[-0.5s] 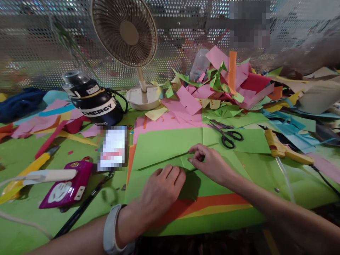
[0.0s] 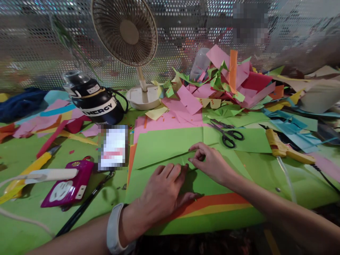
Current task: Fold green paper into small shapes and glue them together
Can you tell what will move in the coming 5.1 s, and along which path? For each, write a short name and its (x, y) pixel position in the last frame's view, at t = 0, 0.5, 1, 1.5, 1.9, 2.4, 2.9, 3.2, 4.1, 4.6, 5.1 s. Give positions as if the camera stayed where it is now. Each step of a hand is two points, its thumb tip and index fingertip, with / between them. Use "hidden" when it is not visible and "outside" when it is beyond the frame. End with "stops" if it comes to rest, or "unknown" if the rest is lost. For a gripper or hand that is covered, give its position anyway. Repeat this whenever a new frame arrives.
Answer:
folded green paper: (183, 162) (183, 162) (183, 162) (183, 162) (183, 161) (183, 162) (186, 163) (191, 172) (190, 176) (190, 179) (192, 180)
left hand: (196, 193)/(187, 168) (198, 196)/(188, 171) (198, 196)/(189, 170) (198, 196)/(188, 170) (199, 197)/(189, 169) (201, 200)/(188, 172) (201, 203)/(186, 174) (202, 204)/(187, 172) (191, 169)/(178, 186) (199, 171)/(183, 192) (199, 178)/(183, 192)
right hand: (190, 159)/(189, 152) (190, 159)/(188, 151) (190, 159)/(188, 151) (189, 159)/(187, 151) (189, 160)/(186, 151) (189, 160)/(186, 152) (194, 180)/(188, 163) (200, 194)/(195, 165) (190, 174)/(206, 177) (187, 175)/(206, 178) (188, 176)/(206, 178)

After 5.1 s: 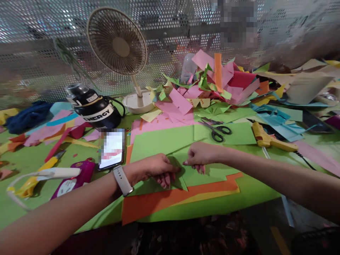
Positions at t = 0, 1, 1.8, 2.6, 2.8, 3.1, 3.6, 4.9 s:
folded green paper: (182, 172) (181, 169) (172, 171) (174, 171) (177, 171) (178, 170) (176, 171) (175, 172)
left hand: (188, 169)/(173, 183) (169, 169)/(169, 156) (171, 187)/(170, 157) (174, 193)/(173, 166) (175, 195)/(173, 166) (175, 194)/(173, 166) (171, 195)/(172, 166) (174, 189)/(173, 170)
right hand: (179, 169)/(195, 169) (191, 179)/(207, 180) (175, 170)/(179, 174) (173, 165)/(179, 167) (181, 161)/(179, 158) (186, 165)/(182, 158) (183, 184)/(176, 161) (181, 186)/(177, 160)

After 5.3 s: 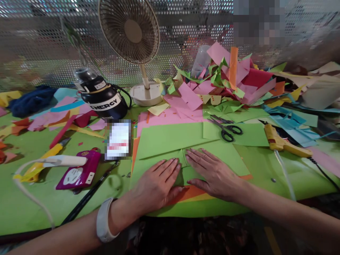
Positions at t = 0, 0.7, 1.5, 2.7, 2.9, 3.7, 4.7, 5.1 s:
folded green paper: (183, 169) (183, 169) (181, 170) (183, 171) (183, 170) (185, 161) (187, 166) (189, 166)
left hand: (183, 188)/(181, 167) (187, 192)/(181, 167) (170, 193)/(165, 178) (187, 171)/(170, 184) (177, 173)/(160, 188) (180, 156)/(174, 154) (177, 169)/(177, 160) (188, 194)/(187, 158)
right hand: (189, 182)/(185, 158) (181, 167)/(196, 171) (182, 171)/(196, 172) (184, 172)/(195, 172) (185, 171)/(196, 172) (196, 164)/(193, 160) (202, 165)/(194, 162) (201, 165)/(196, 163)

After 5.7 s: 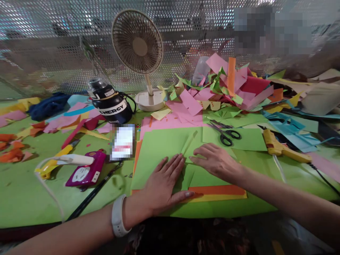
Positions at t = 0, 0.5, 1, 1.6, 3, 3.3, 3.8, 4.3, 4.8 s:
folded green paper: (189, 169) (195, 171) (195, 172) (195, 172) (196, 171) (197, 171) (197, 170) (197, 171) (194, 170)
left hand: (192, 196)/(186, 161) (187, 191)/(191, 161) (187, 197)/(191, 162) (191, 200)/(192, 160) (196, 196)/(192, 160) (197, 197)/(194, 161) (199, 198)/(193, 162) (199, 199)/(194, 162) (197, 157)/(185, 159)
right hand: (197, 161)/(190, 161) (203, 155)/(196, 157) (197, 153)/(199, 155) (194, 151)/(198, 153) (197, 150)/(197, 151) (200, 147)/(198, 146) (195, 157)/(203, 156) (200, 156)/(210, 154) (197, 159)/(208, 157)

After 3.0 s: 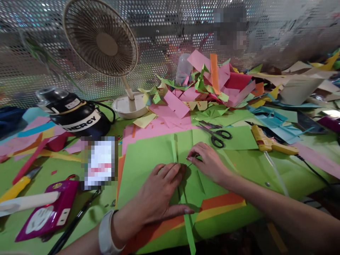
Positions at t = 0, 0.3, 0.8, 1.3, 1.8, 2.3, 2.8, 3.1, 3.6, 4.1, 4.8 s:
left hand: (193, 216)/(185, 171) (195, 217)/(187, 172) (197, 219)/(187, 173) (197, 220)/(188, 173) (189, 169)/(177, 171) (194, 165)/(183, 180) (189, 171)/(177, 186) (185, 173)/(175, 188) (184, 195)/(184, 169) (188, 209)/(184, 179) (188, 215)/(186, 174)
right hand: (189, 158)/(189, 158) (192, 153)/(190, 152) (188, 166)/(196, 163) (193, 164)/(203, 160) (191, 169)/(202, 165) (190, 170)/(202, 165) (190, 171)/(202, 165) (190, 169)/(201, 164) (188, 158)/(195, 157) (192, 180)/(197, 171) (188, 167)/(191, 162)

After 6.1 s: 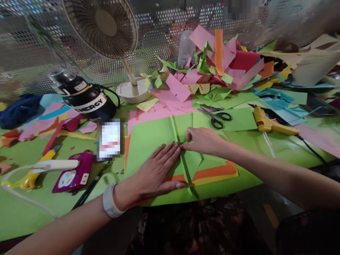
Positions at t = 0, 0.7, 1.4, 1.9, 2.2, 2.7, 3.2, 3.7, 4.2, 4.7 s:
left hand: (182, 188)/(183, 148) (182, 187)/(183, 149) (187, 175)/(182, 149) stops
right hand: (181, 146)/(188, 141) (183, 154)/(187, 141) (192, 148)/(192, 143) (195, 150)/(192, 152) (195, 153)/(193, 155) (192, 149)/(192, 142) (194, 149)/(189, 151) (197, 158)/(188, 155) (194, 155)/(190, 142) (194, 161)/(188, 151)

